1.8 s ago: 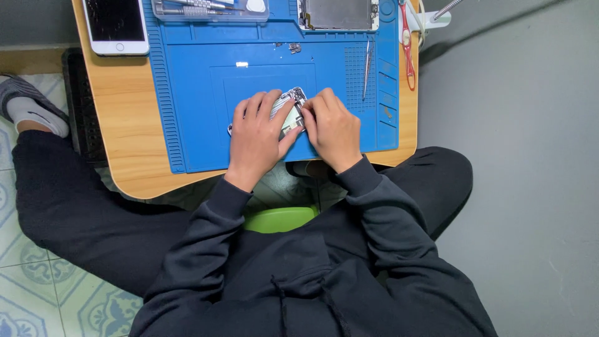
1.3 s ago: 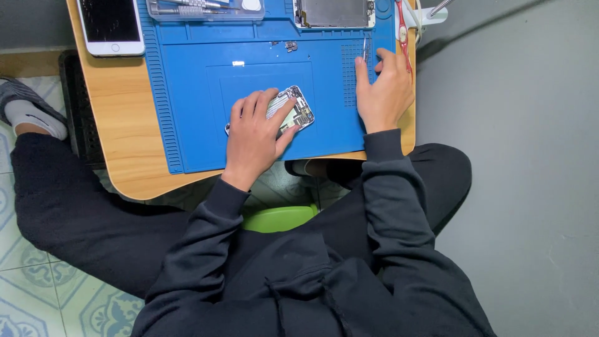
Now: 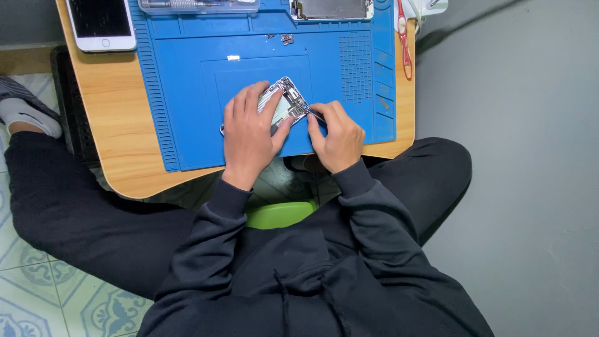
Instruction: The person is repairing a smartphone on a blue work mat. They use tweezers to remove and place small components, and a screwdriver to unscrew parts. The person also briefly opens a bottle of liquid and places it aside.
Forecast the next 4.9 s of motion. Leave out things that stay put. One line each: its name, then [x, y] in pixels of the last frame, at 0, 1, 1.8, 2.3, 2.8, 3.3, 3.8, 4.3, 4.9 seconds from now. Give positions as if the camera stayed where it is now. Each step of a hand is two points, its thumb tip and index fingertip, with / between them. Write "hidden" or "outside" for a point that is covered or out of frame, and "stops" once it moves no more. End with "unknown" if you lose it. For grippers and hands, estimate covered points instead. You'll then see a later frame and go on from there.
curved metal tweezers: [320, 117] [322, 102] [321, 119] [320, 120] [320, 119] [323, 117] stops
left hand: [291, 115]/[279, 94] [290, 116]/[278, 94] [291, 116]/[287, 108] [289, 113]/[288, 100] stops
right hand: [309, 115]/[311, 110] [316, 99]/[317, 98] [309, 115]/[310, 113] [309, 113]/[309, 112] [308, 114]/[309, 113] [316, 112]/[317, 110] stops

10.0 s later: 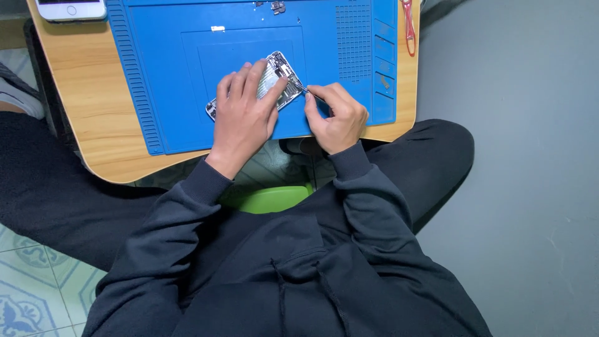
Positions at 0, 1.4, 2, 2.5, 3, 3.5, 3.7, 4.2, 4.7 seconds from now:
curved metal tweezers: [317, 98] [318, 98] [317, 97] [315, 99] [312, 97] [327, 91] [332, 83] [333, 81] [331, 74]
right hand: [310, 92]/[307, 88] [309, 92]/[306, 89] [309, 91]/[307, 89] [310, 93]/[306, 90] [308, 93]/[304, 90] [320, 87]/[319, 83] [328, 81]/[329, 76] [327, 75]/[329, 72] [326, 71]/[331, 63]

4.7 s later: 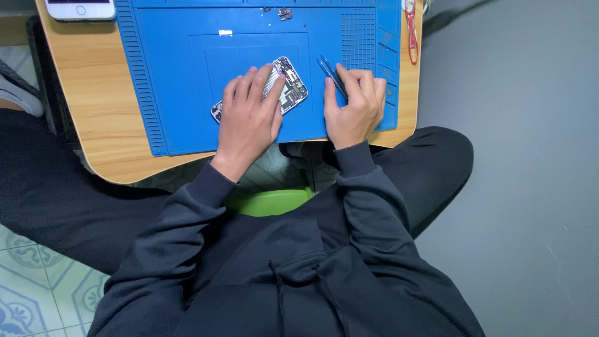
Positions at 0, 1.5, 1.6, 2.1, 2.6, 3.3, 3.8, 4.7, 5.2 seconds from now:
right hand: [331, 78]/[336, 70] [284, 67]/[296, 74] stops

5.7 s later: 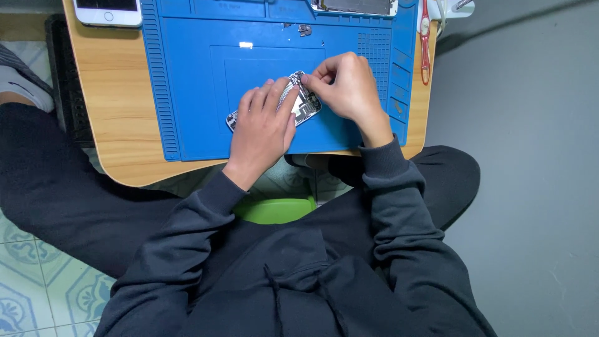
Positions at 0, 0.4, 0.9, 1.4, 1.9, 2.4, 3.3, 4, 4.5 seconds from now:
left hand: [293, 114]/[296, 89] [293, 114]/[297, 88] [293, 114]/[296, 88] [294, 113]/[296, 87] [293, 113]/[300, 90] [294, 112]/[302, 90] [293, 112]/[304, 91] [278, 116]/[277, 97] [249, 105]/[252, 100]
right hand: [302, 75]/[313, 89] [299, 76]/[313, 90] [301, 78]/[314, 87] [301, 77]/[312, 86] [351, 89]/[357, 86] [345, 93]/[351, 89] [346, 92]/[352, 92] stops

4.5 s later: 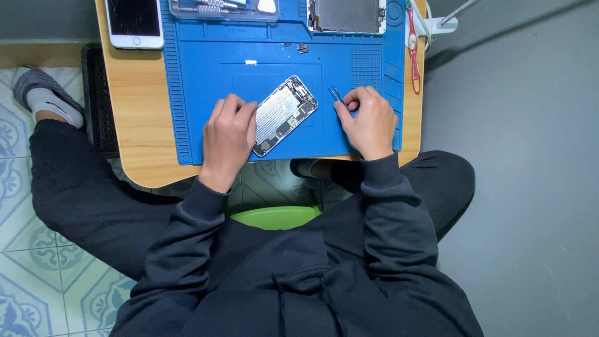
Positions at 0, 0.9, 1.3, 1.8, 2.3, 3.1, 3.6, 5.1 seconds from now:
curved metal tweezers: [343, 103] [337, 81] [319, 55] [312, 51] [315, 55] [310, 74] [310, 74] [323, 62]
tiny dark phone component: [286, 44] [286, 44] [286, 44] [286, 44] [289, 46] [286, 73] [285, 73] hidden
left hand: [252, 112]/[255, 108] [256, 126]/[255, 118] [271, 115]/[261, 100] [292, 100]/[281, 74] stops
right hand: [339, 103]/[345, 104] [331, 77]/[330, 73] [312, 53]/[310, 49] [310, 50]/[308, 46] [313, 54]/[310, 51] [304, 72]/[300, 70] [305, 74]/[301, 71] [324, 69]/[323, 60]

